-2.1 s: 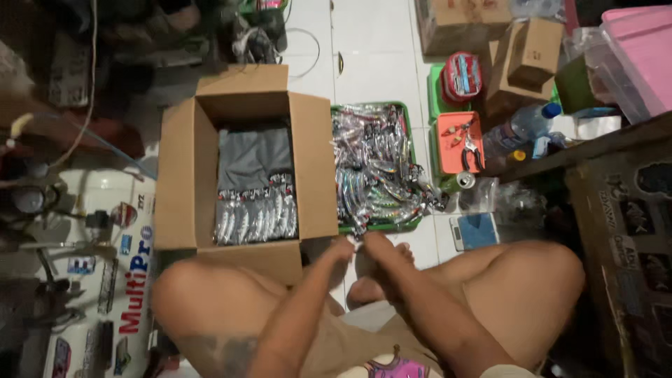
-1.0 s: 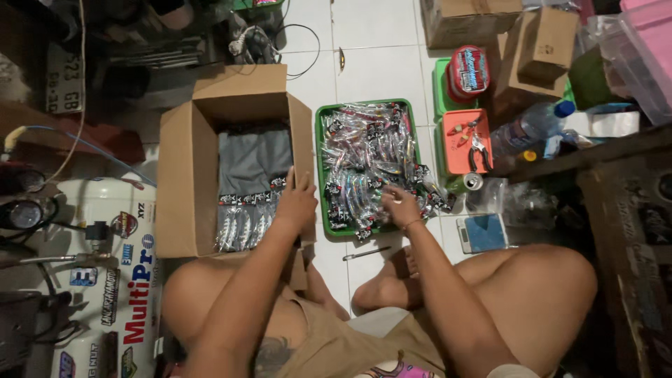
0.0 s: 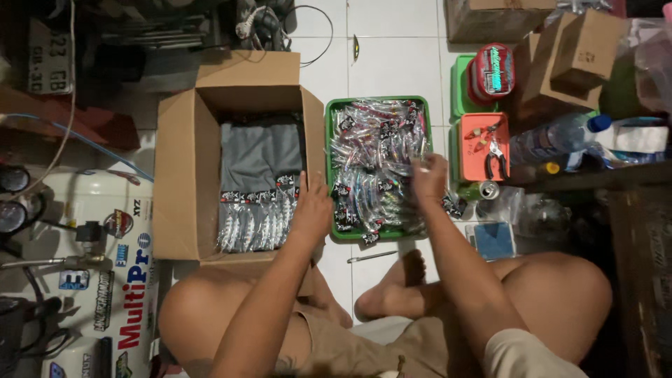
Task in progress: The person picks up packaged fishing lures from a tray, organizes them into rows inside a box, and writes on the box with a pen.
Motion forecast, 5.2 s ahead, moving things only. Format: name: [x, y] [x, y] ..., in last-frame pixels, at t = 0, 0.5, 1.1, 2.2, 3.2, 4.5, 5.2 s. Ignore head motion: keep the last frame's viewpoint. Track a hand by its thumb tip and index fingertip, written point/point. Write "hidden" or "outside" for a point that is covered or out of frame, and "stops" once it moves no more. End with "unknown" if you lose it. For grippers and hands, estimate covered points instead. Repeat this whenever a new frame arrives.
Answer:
fishing lure in clear packet: hidden hidden [448, 190] [450, 189] [402, 245] [346, 194] [383, 230]
left hand: [331, 215]/[330, 211] [334, 220]/[332, 207] [336, 217]/[335, 205] [336, 222]/[335, 209] [373, 235]/[379, 225] [359, 200]/[351, 187] [363, 204]/[392, 215]
right hand: [417, 167]/[421, 162] [465, 203]/[457, 208] [450, 212]/[465, 213] [450, 217]/[454, 217] [441, 240]/[429, 230] [410, 197]/[411, 196] [425, 211]/[419, 186]

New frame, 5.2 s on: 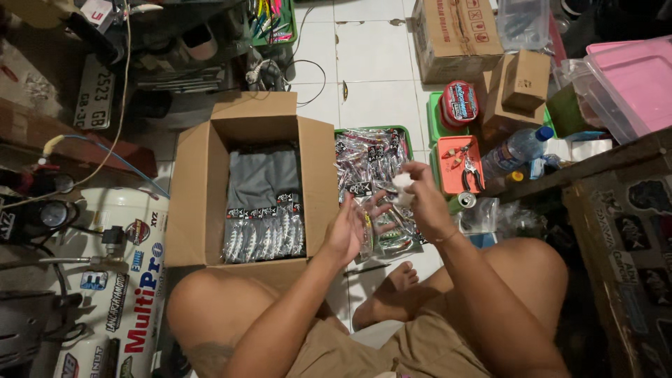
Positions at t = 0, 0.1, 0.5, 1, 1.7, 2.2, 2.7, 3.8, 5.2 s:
crumpled white tissue: [403, 187] [387, 183] [351, 199] [360, 212] [392, 192] [398, 205] [397, 204] hidden hidden
fishing lure in clear packet: [366, 217] [367, 216] [349, 208] [335, 205] [259, 167] [292, 149] [292, 163] hidden [290, 159]
fishing lure in clear packet: hidden hidden hidden hidden hidden hidden hidden [387, 184] [328, 189]
left hand: [349, 196]/[374, 204] [351, 197]/[367, 207] [332, 194]/[356, 188] [309, 187]/[333, 178] [264, 153]/[262, 153] [300, 155]/[289, 139] [294, 173]/[293, 156] [324, 136]/[322, 121] [307, 179]/[338, 172]
right hand: [399, 197]/[394, 179] [390, 201]/[383, 180] [366, 218]/[350, 210] [370, 223]/[356, 212] [399, 192]/[398, 184] [393, 198]/[389, 195] [389, 198]/[386, 195] [394, 189]/[400, 182] [349, 244]/[329, 232]

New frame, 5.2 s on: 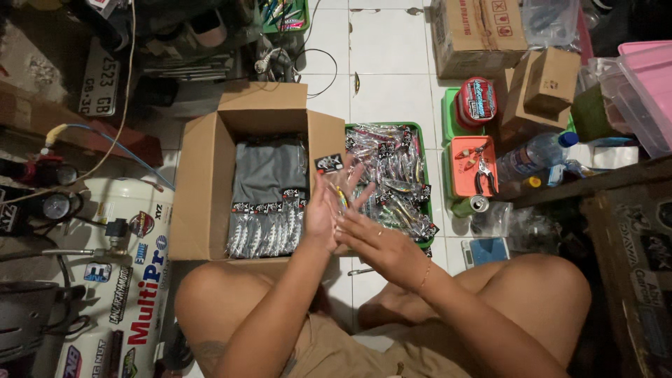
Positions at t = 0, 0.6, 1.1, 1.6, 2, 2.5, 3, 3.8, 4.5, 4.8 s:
crumpled white tissue: hidden [378, 217] [441, 172] hidden hidden hidden [420, 183] [343, 216] [388, 214] [415, 194]
fishing lure in clear packet: [339, 193] [345, 196] [273, 145] [292, 152] [294, 154] [296, 157] [296, 157] [296, 157] [296, 157] hidden
fishing lure in clear packet: hidden hidden hidden hidden [409, 185] [424, 156] [378, 222] [340, 196] [358, 193] [278, 137]
left hand: [317, 180]/[350, 174] [336, 191]/[351, 190] [276, 141]/[277, 141] [294, 157]/[293, 147] [296, 156]/[287, 145] [300, 138]/[282, 129] [366, 194]/[403, 201] [320, 188]/[344, 181] [353, 196]/[356, 196] [288, 152]/[287, 154]
right hand: [359, 251]/[339, 238] [359, 225]/[364, 220] [426, 172]/[433, 159] [412, 198]/[419, 183] [421, 196]/[427, 191] [447, 167]/[442, 158] [407, 175]/[414, 166] [355, 241]/[341, 221] [370, 221]/[368, 222] [397, 196]/[392, 193]

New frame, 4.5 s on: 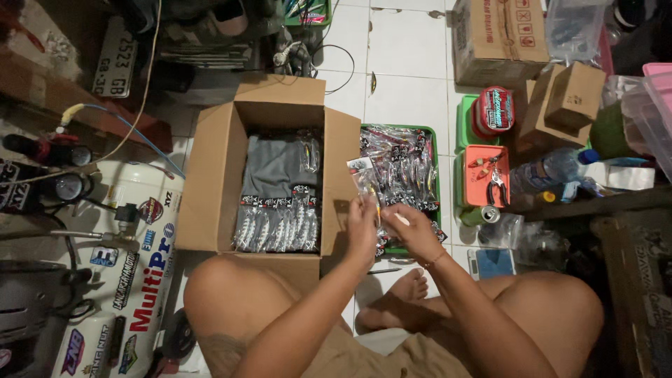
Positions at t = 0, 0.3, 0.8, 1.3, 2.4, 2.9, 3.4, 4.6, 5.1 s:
crumpled white tissue: [401, 218] [428, 200] [436, 200] hidden hidden [378, 209] [367, 235] [433, 220] hidden
fishing lure in clear packet: [371, 195] [295, 133] [310, 151] [309, 148] [312, 155] [312, 155] [312, 155] hidden hidden
fishing lure in clear packet: hidden hidden hidden [419, 206] [380, 263] [380, 232] [353, 199] [309, 148] [311, 144]
left hand: [368, 198]/[370, 198] [305, 149]/[303, 151] [322, 156]/[312, 144] [318, 165]/[320, 144] [392, 217]/[408, 232] [364, 193]/[396, 194] [321, 183]/[359, 173] [304, 148]/[299, 130] [319, 166]/[317, 138]
right hand: [382, 224]/[380, 225] [410, 201]/[405, 197] [421, 193]/[420, 188] [424, 205]/[437, 205] [392, 230]/[398, 223] [384, 226]/[384, 198] [379, 249]/[365, 237] [440, 199]/[427, 213] [440, 189]/[439, 188]

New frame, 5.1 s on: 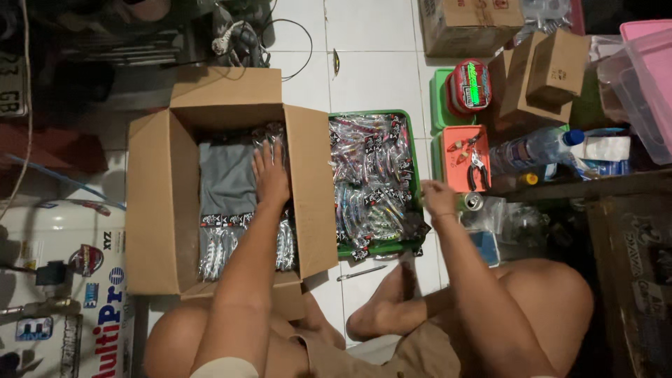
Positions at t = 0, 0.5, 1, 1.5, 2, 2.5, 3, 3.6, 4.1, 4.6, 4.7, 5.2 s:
crumpled white tissue: hidden hidden hidden hidden [357, 227] [349, 265] [384, 241] [416, 213] [436, 187] [428, 214] [425, 224] [410, 277]
fishing lure in clear packet: [272, 150] [272, 161] [273, 177] [273, 177] [273, 177] [273, 177] [273, 177] hidden hidden hidden hidden hidden
fishing lure in clear packet: hidden [408, 203] [387, 246] [374, 256] [364, 251] [332, 219] [344, 216] [241, 150] [269, 159] stops
fishing lure in clear packet: hidden hidden hidden hidden hidden hidden hidden hidden hidden [401, 217] [412, 201] [375, 281]
left hand: [285, 172]/[278, 141] [268, 129]/[258, 110] [374, 228]/[400, 216] [373, 263]/[383, 225] [353, 232]/[380, 216] [316, 212]/[341, 203] [338, 227]/[345, 225] [244, 148]/[227, 133] [276, 161]/[260, 141] [257, 137]/[236, 122] [251, 119]/[227, 106] [359, 254]/[391, 245]
right hand: [419, 182]/[418, 181] [411, 193]/[417, 193] [415, 233]/[416, 225] [411, 247]/[408, 242] [379, 260]/[359, 235] [371, 282]/[354, 277] [360, 249]/[367, 246] [399, 206]/[400, 201] [428, 182]/[425, 177] [404, 219]/[410, 217] [411, 210]/[416, 207] [390, 289]/[388, 264]

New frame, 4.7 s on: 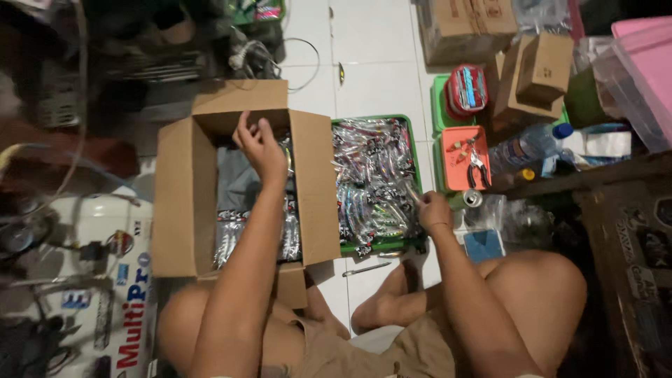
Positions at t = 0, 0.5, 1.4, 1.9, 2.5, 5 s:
crumpled white tissue: [417, 207] [394, 246] [387, 284] [384, 302] [372, 261] [370, 287]
fishing lure in clear packet: [414, 195] [368, 274] [354, 298] [350, 291] [266, 159] [265, 173]
left hand: [260, 117]/[239, 106] [349, 226]/[380, 220] [329, 261]/[360, 239] [332, 245]/[362, 244] [263, 167]/[270, 161] outside
right hand: [413, 203]/[419, 201] [377, 257]/[373, 233] [376, 322]/[389, 283] [368, 297]/[368, 315] [358, 257]/[356, 258] [366, 301]/[368, 294]

